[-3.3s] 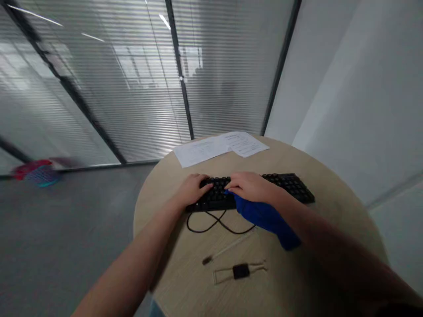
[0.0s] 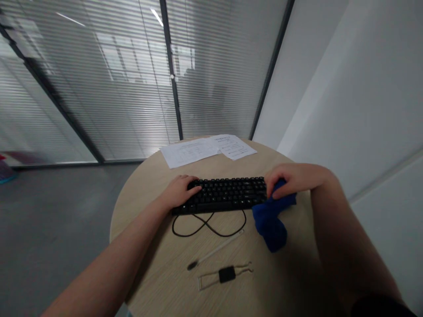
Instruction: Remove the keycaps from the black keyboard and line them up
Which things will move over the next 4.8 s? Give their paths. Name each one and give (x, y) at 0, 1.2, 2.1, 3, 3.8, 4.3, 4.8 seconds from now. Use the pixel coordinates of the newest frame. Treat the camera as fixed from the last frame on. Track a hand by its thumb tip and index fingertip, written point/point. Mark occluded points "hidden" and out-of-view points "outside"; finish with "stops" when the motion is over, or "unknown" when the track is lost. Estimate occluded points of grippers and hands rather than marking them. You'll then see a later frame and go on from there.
blue cleaning cloth: (270, 218) (264, 227) (264, 225) (266, 223) (281, 210) (313, 242) (308, 244)
right hand: (274, 200)/(269, 202) (239, 199)/(236, 201) (244, 199)/(242, 200) (256, 197)/(253, 199) (300, 190)/(296, 194) (289, 184)/(284, 184) (269, 195)/(265, 196)

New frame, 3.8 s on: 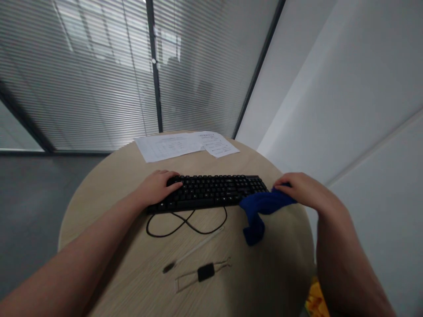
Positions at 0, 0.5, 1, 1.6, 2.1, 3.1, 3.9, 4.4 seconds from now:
blue cleaning cloth: (259, 207) (284, 235) (280, 237) (281, 237) (281, 235) stops
right hand: (276, 188)/(273, 192) (267, 182)/(263, 183) (249, 193)/(245, 194) (259, 191)/(256, 193) (268, 186)/(264, 188) (270, 185)/(266, 186) (270, 190)/(266, 192) (268, 188)/(263, 190)

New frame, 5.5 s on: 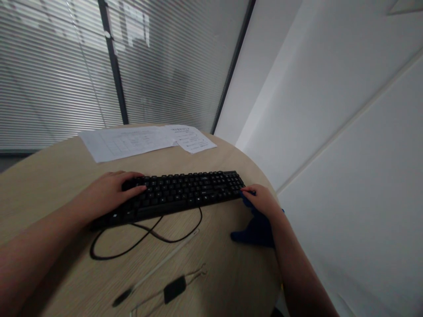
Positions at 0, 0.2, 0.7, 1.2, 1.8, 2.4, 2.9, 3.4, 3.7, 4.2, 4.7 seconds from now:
right hand: (245, 191)/(241, 192) (249, 186)/(245, 185) (246, 191)/(242, 190) (245, 191)/(241, 189) (238, 190)/(235, 191) (240, 191)/(237, 192) (233, 194)/(230, 195) (233, 194)/(229, 196) (228, 195)/(225, 197) (228, 194)/(224, 196) (223, 195)/(219, 197)

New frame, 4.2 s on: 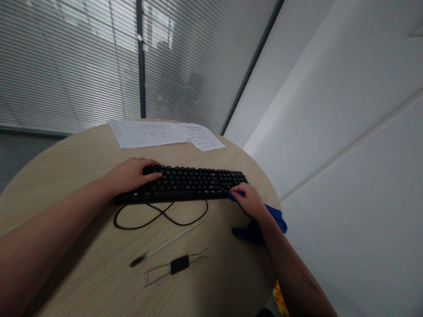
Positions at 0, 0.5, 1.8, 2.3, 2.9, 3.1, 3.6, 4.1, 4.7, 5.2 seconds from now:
blue cleaning cloth: (258, 229) (255, 228) (260, 215) (257, 215) (244, 229) (243, 230) (244, 232) (248, 220) (249, 213) (239, 213)
right hand: (232, 191)/(228, 192) (227, 191)/(224, 192) (218, 191)/(213, 193) (213, 192)/(209, 194) (205, 192)/(201, 195) (206, 194)/(202, 194) (207, 194)/(204, 195) (200, 194)/(198, 196) (197, 194)/(195, 196) (182, 198)/(180, 199)

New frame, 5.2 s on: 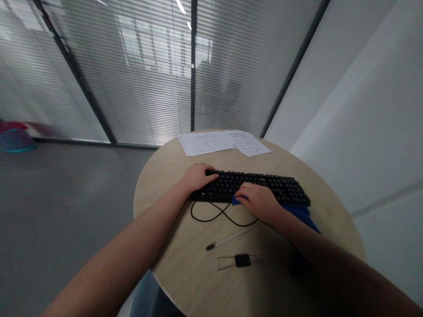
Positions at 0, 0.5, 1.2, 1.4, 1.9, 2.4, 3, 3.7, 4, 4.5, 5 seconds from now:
blue cleaning cloth: (299, 220) (283, 243) (280, 237) (275, 241) (271, 239) (267, 231) (267, 240) (272, 230) (303, 228) (290, 231) (282, 244)
left hand: (217, 175)/(215, 172) (217, 176)/(214, 172) (212, 170)/(210, 172) (212, 173)/(210, 173) (212, 173)/(210, 173) (212, 172)/(210, 173) (212, 172)/(210, 173) (210, 169)/(209, 171) (207, 164)/(206, 166) (236, 198)/(227, 202) (240, 235)/(237, 232)
right hand: (237, 197)/(235, 198) (232, 198)/(231, 199) (234, 195)/(232, 197) (215, 196)/(213, 198) (211, 196)/(210, 199) (207, 197)/(205, 198) (199, 197)/(198, 198) (233, 177)/(230, 179) (329, 175)/(325, 173) (293, 188)/(287, 188) (275, 214)/(269, 214)

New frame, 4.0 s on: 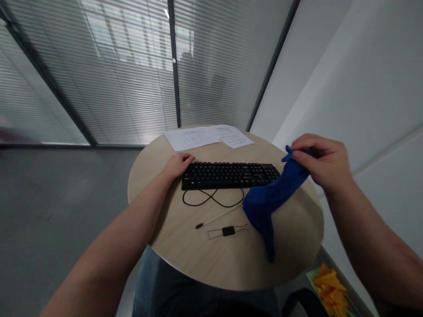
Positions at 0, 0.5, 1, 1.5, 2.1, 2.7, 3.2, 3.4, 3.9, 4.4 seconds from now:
blue cleaning cloth: (270, 198) (265, 205) (261, 216) (263, 221) (259, 221) (263, 217) stops
black keyboard: (231, 175) (234, 173) (234, 173) (234, 173) (231, 175) (230, 176) (230, 175) (231, 175) (231, 177) (237, 185)
left hand: (194, 157)/(194, 160) (220, 185)/(214, 189) (225, 213)/(223, 211) (227, 209)/(219, 209) (188, 155)/(186, 160) (190, 159)/(187, 162) (188, 156)/(187, 161) (188, 158)/(187, 162) (189, 161)/(186, 166) (187, 165)/(183, 174)
right hand: (285, 155)/(283, 154) (266, 171)/(262, 171) (253, 193)/(249, 195) (249, 204)/(245, 202) (247, 196)/(244, 202) (249, 189)/(257, 195) (272, 179)/(267, 176) (277, 161)/(274, 158) (265, 162)/(263, 160) (268, 169)/(265, 173)

